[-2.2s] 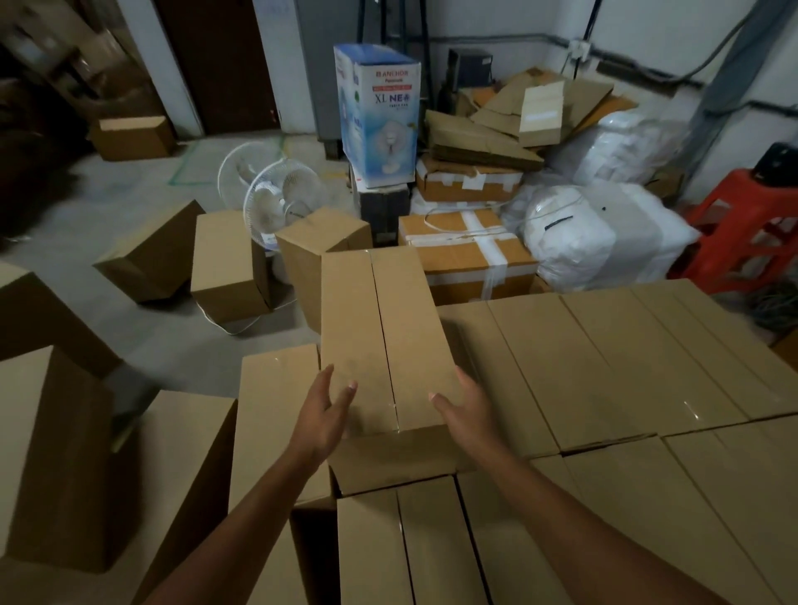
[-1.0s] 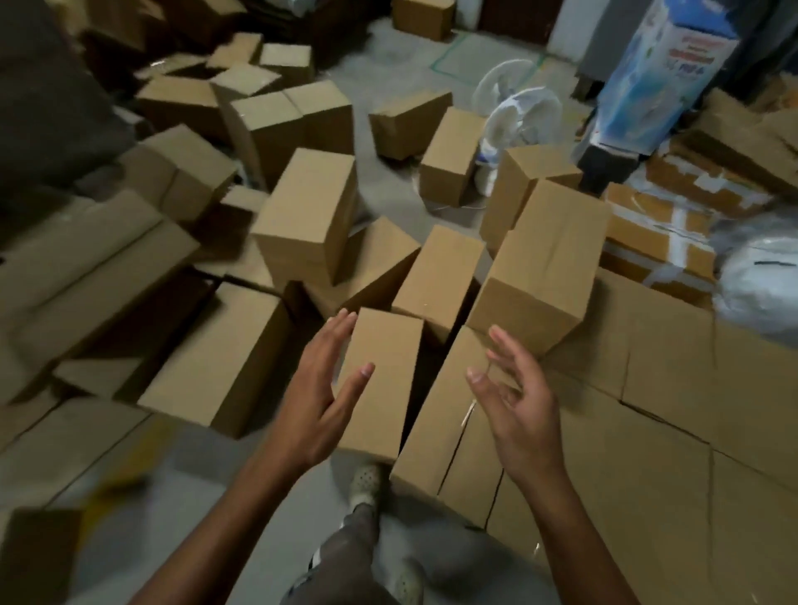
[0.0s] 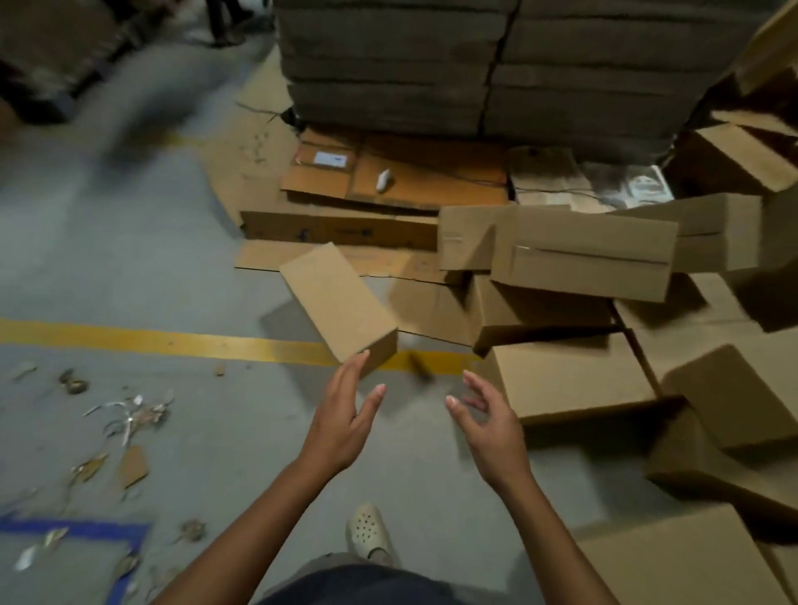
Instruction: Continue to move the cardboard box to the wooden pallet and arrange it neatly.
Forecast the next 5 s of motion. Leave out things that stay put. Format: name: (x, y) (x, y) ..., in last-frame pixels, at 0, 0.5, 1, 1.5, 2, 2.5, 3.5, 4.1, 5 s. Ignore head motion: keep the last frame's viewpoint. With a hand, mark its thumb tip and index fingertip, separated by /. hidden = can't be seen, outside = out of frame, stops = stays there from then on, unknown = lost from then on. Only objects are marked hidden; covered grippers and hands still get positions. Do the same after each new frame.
brown cardboard box: (339, 306) (339, 306) (339, 306) (334, 301) (335, 298) (339, 301) (409, 240) (516, 446) outside
left hand: (381, 386)/(367, 352) (343, 300)/(328, 294) (319, 306)/(320, 318) (322, 339)/(325, 354) (312, 329)/(313, 335) (276, 235)/(284, 242) (336, 128)/(359, 145) (513, 283)/(527, 324) outside
right hand: (448, 400)/(464, 372) (402, 292)/(410, 287) (393, 284)/(398, 286) (382, 324)/(386, 325) (380, 314)/(376, 314) (364, 240)/(362, 240) (450, 161)/(490, 157) (648, 508)/(743, 519) unknown

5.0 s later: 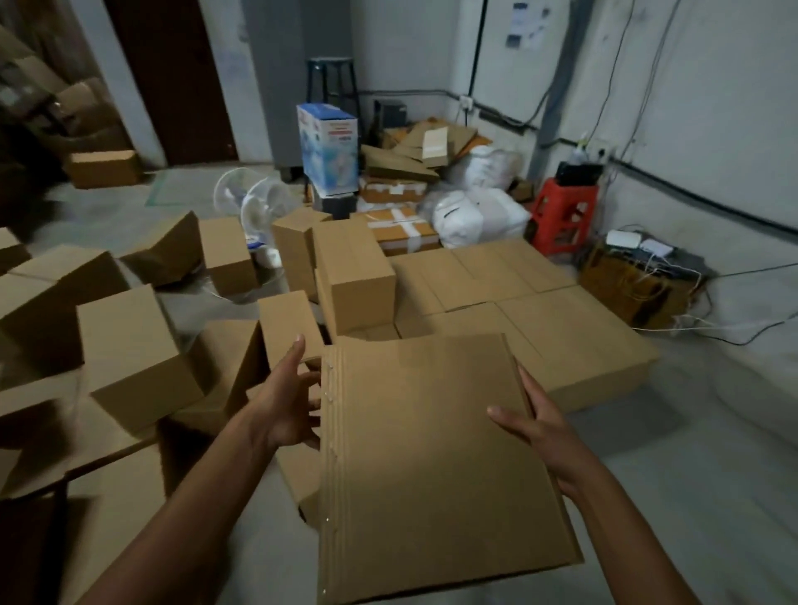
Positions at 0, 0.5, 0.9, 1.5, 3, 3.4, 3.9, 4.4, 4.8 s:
brown cardboard box: (436, 462) (519, 370) (498, 289) (447, 253) (405, 261) stops
left hand: (307, 333)/(334, 372) (461, 296)/(468, 303) (469, 244)/(474, 245) (425, 235)/(429, 226) (404, 277)/(394, 264) (403, 276)/(395, 265) (402, 275)/(394, 265) (414, 240)/(397, 228) (434, 206)/(411, 193)
right hand: (481, 409)/(507, 355) (592, 272)/(566, 287) (558, 246)/(550, 253) (478, 229)/(486, 242) (433, 279)/(429, 255) (434, 280)/(429, 255) (434, 280)/(430, 256) (427, 247)/(429, 225) (450, 211)/(459, 183)

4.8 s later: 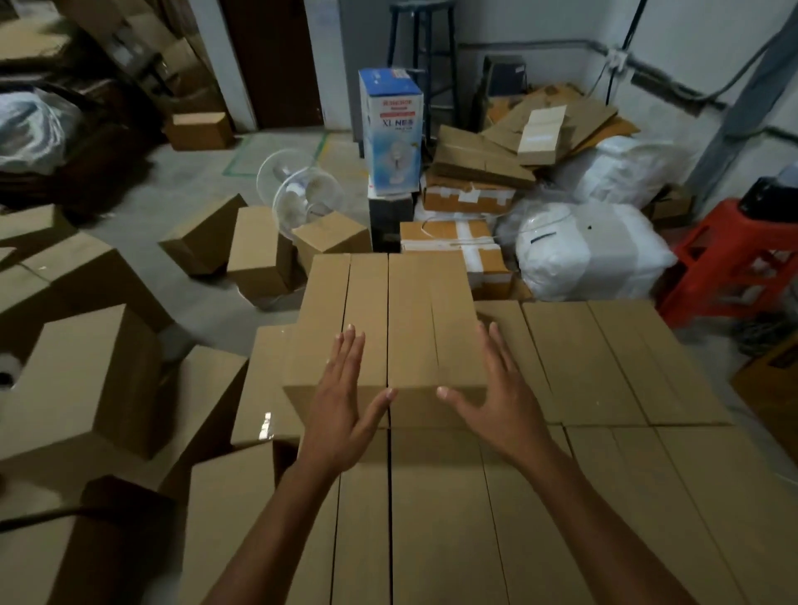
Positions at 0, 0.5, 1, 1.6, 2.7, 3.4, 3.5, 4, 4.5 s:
brown cardboard box: (231, 518) (231, 518) (231, 518) (231, 518) (231, 518) (232, 538) (229, 545) outside outside
left hand: (392, 386)/(359, 331) outside/(265, 595) outside unknown
right hand: (438, 389)/(481, 318) outside/(489, 603) outside outside outside/(197, 593) outside/(286, 596) outside/(283, 604) (177, 599)/(214, 579) (0, 596)/(33, 559)

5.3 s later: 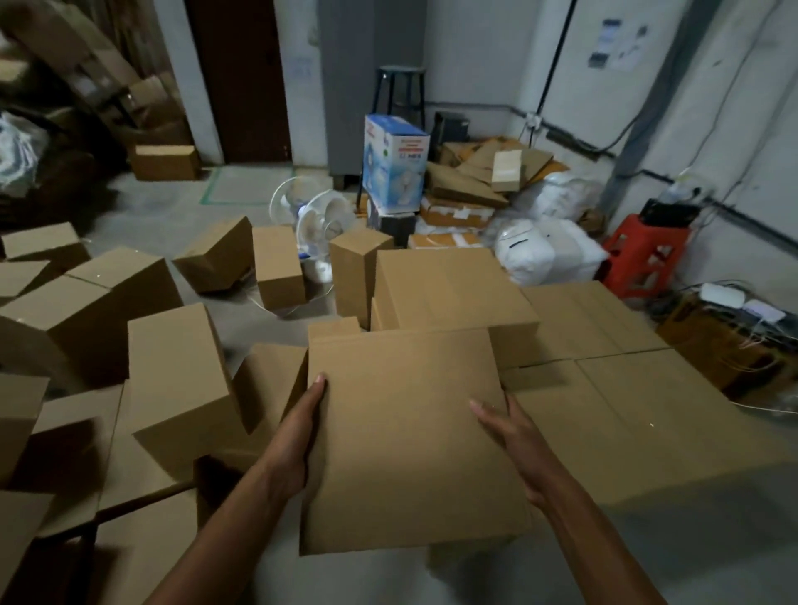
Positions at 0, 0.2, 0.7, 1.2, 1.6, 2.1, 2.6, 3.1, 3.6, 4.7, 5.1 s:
brown cardboard box: (409, 437) (468, 441) (628, 435) (679, 359) (680, 329) (715, 291) (690, 279) (649, 305) (617, 296) (512, 305) (510, 304)
left hand: (325, 378)/(343, 389) (406, 365)/(419, 381) (620, 294)/(610, 297) (715, 209)/(701, 216) (730, 197)/(723, 210) (778, 191)/(762, 204) (787, 203)/(741, 217) (683, 191)/(692, 213) (661, 220)/(648, 226) (557, 311)/(532, 302) (558, 320)/(532, 304)
right hand: (469, 408)/(471, 386) (610, 464)/(585, 419) outside outside outside outside outside (789, 198)/(776, 210) (722, 218)/(709, 227) (589, 310)/(583, 311) (586, 308)/(583, 309)

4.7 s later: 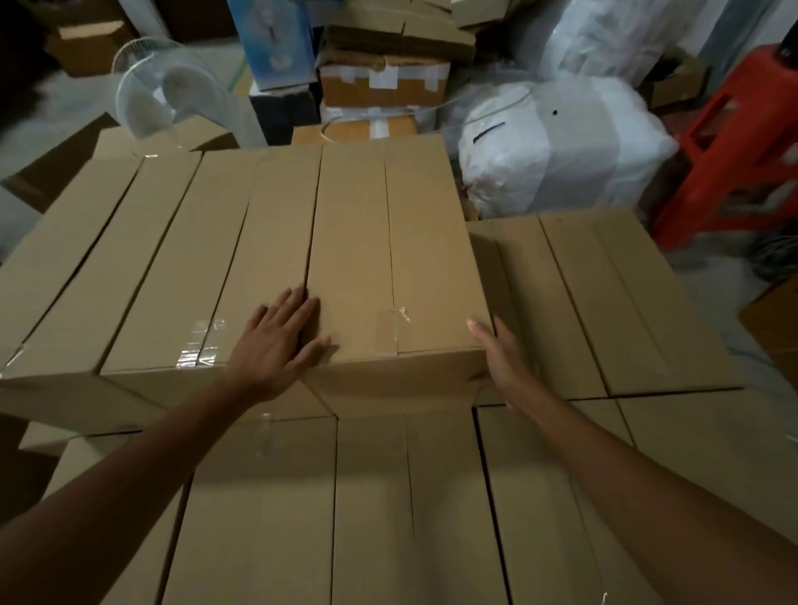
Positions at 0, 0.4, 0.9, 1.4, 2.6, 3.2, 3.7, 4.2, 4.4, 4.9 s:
left hand: (327, 336)/(312, 292) (343, 356)/(312, 295) stops
right hand: (469, 320)/(471, 312) (466, 312)/(478, 304) (422, 329)/(443, 287) (423, 332)/(439, 289) unknown

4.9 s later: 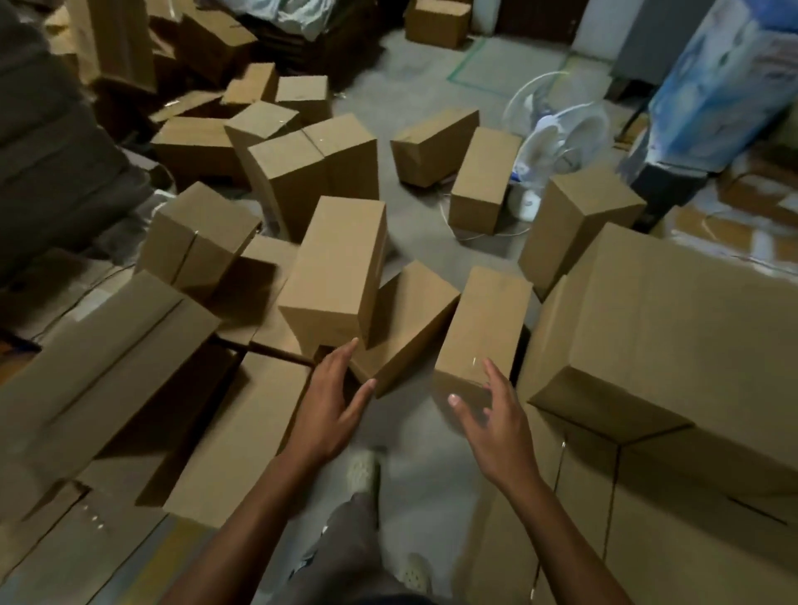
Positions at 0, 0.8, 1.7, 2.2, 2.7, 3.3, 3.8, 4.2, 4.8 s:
brown cardboard box: (484, 334) (484, 334) (487, 314) (484, 308) (500, 265) (461, 298) (469, 512) outside outside
left hand: (374, 377)/(356, 337) (418, 289)/(421, 304) (438, 332)/(436, 345) (442, 274)/(451, 284) (440, 193)/(457, 210) (415, 163)/(437, 182) (469, 303)/(498, 350) outside outside
right hand: (452, 397)/(483, 354) (486, 338)/(498, 348) (488, 366)/(500, 381) (503, 323)/(526, 320) (559, 242)/(577, 246) (556, 278)/(568, 272) (608, 543)/(621, 540) outside unknown

